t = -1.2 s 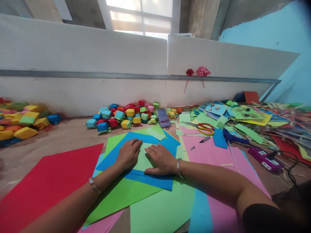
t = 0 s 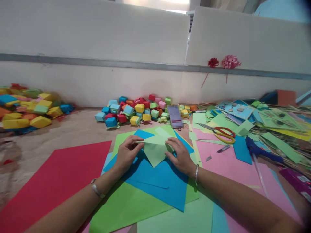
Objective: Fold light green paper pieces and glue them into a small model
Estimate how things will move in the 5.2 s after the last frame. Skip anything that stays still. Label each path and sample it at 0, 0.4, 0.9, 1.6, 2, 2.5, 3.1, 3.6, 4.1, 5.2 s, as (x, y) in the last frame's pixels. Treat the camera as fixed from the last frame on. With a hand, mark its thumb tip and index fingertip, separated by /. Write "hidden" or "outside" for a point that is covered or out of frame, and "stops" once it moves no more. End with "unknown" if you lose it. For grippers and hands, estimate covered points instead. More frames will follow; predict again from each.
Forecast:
light green paper square: (155, 152) (154, 152) (155, 153) (149, 161) (153, 159) (155, 156) (160, 156) (167, 167) (168, 161) (167, 160)
left hand: (145, 143)/(143, 141) (144, 141)/(140, 141) (142, 136)/(146, 137) (151, 151)/(150, 144) (150, 158)/(154, 148) (157, 163)/(159, 158) (161, 161)/(157, 163) (164, 170)/(158, 172) (165, 166)/(160, 169) (157, 164)/(155, 165)
right hand: (166, 152)/(165, 141) (164, 148)/(162, 140) (162, 148)/(168, 157) (165, 155)/(154, 150) (163, 158)/(158, 159) (161, 159)/(166, 160) (164, 155)/(175, 157) (167, 152)/(168, 155) (171, 145)/(171, 149) (171, 145)/(170, 147)

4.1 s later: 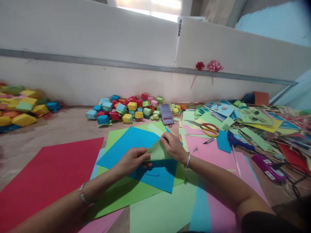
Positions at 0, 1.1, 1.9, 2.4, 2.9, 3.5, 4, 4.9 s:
light green paper square: (158, 152) (157, 152) (158, 158) (160, 157) (166, 159) (164, 158) (165, 158) (157, 154)
left hand: (155, 155)/(151, 159) (148, 155)/(146, 157) (148, 160)/(153, 164) (154, 163)/(159, 166) (158, 161)/(162, 167) (160, 161)/(169, 165) (163, 162)/(172, 164) (157, 168)/(168, 166)
right hand: (161, 138)/(162, 142) (161, 138)/(161, 140) (157, 147)/(158, 149) (156, 147)/(158, 149) (156, 147)/(158, 148) (155, 147)/(158, 149) (156, 147)/(158, 149) (157, 145)/(156, 146)

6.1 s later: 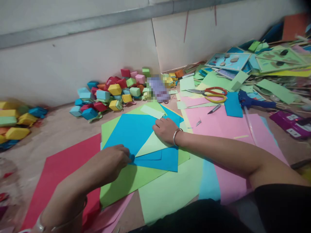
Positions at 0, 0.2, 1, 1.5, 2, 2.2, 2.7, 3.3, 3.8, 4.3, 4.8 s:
light green paper square: (153, 144) (153, 143) (147, 122) (149, 117) (151, 121) (152, 116) (149, 114) (149, 118) (149, 123) (151, 125) (153, 132)
right hand: (156, 128)/(155, 130) (156, 127)/(155, 130) (154, 124)/(160, 123) (154, 115)/(156, 112) (158, 117)/(157, 113) (160, 115)/(159, 112) (155, 111)/(158, 112) (158, 111)/(158, 113) (158, 116)/(155, 114) (160, 117)/(156, 117) (161, 122)/(158, 123)

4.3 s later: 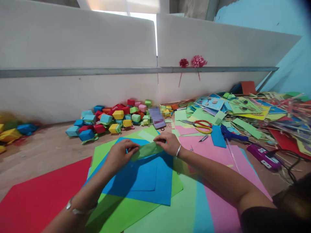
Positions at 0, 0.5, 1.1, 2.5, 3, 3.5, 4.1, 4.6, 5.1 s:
light green paper square: (147, 150) (148, 158) (147, 161) (150, 159) (150, 159) (150, 160) (147, 162) (147, 156) (147, 155)
left hand: (139, 148)/(139, 150) (139, 154)/(139, 156) (137, 159)/(137, 158) (147, 166)/(151, 157) (148, 165)/(150, 155) (147, 168)/(142, 159) (130, 159)/(132, 157) (134, 151)/(136, 152) (135, 142)/(137, 146)
right hand: (156, 143)/(153, 142) (156, 148)/(153, 149) (156, 151)/(156, 153) (153, 168)/(153, 170) (157, 170)/(157, 170) (157, 173)/(158, 172) (157, 174)/(160, 176) (163, 141)/(151, 134) (158, 143)/(144, 143)

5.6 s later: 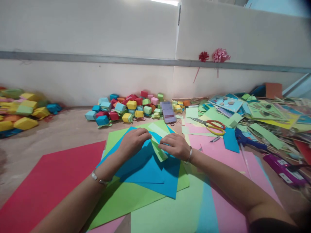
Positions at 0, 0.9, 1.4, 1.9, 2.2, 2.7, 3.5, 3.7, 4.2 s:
light green paper square: (158, 148) (153, 151) (152, 150) (157, 140) (158, 137) (157, 136) (156, 146) (154, 151) (154, 153)
left hand: (146, 135)/(150, 139) (149, 141)/(147, 132) (143, 147)/(150, 146) (156, 137)/(153, 142) (158, 144)/(153, 137) (151, 138)/(150, 140) (150, 141)/(149, 144) (148, 147)/(146, 150) (146, 149)/(146, 150)
right hand: (160, 147)/(158, 147) (161, 149)/(159, 148) (162, 145)/(162, 146) (168, 138)/(174, 141) (170, 136)/(176, 140) (168, 134)/(176, 139) (166, 136)/(166, 138) (166, 142)/(165, 145) (165, 144)/(166, 146)

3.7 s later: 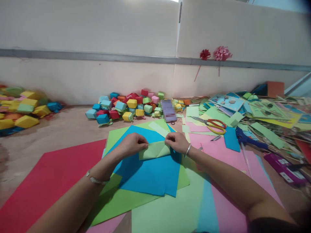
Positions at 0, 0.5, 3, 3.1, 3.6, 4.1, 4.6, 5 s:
light green paper square: (155, 150) (155, 152) (155, 152) (155, 152) (156, 152) (153, 136) (154, 138) (157, 143)
left hand: (148, 145)/(147, 148) (146, 148)/(147, 149) (143, 162)/(147, 135) (138, 163)/(146, 135) (148, 150)/(150, 147) (148, 133)/(148, 139) (138, 140)/(146, 142) (150, 145)/(156, 139)
right hand: (166, 141)/(166, 144) (166, 143)/(166, 144) (167, 164)/(165, 167) (168, 166)/(165, 169) (167, 164)/(164, 166) (161, 141)/(157, 136) (162, 141)/(156, 139) (162, 144)/(163, 146)

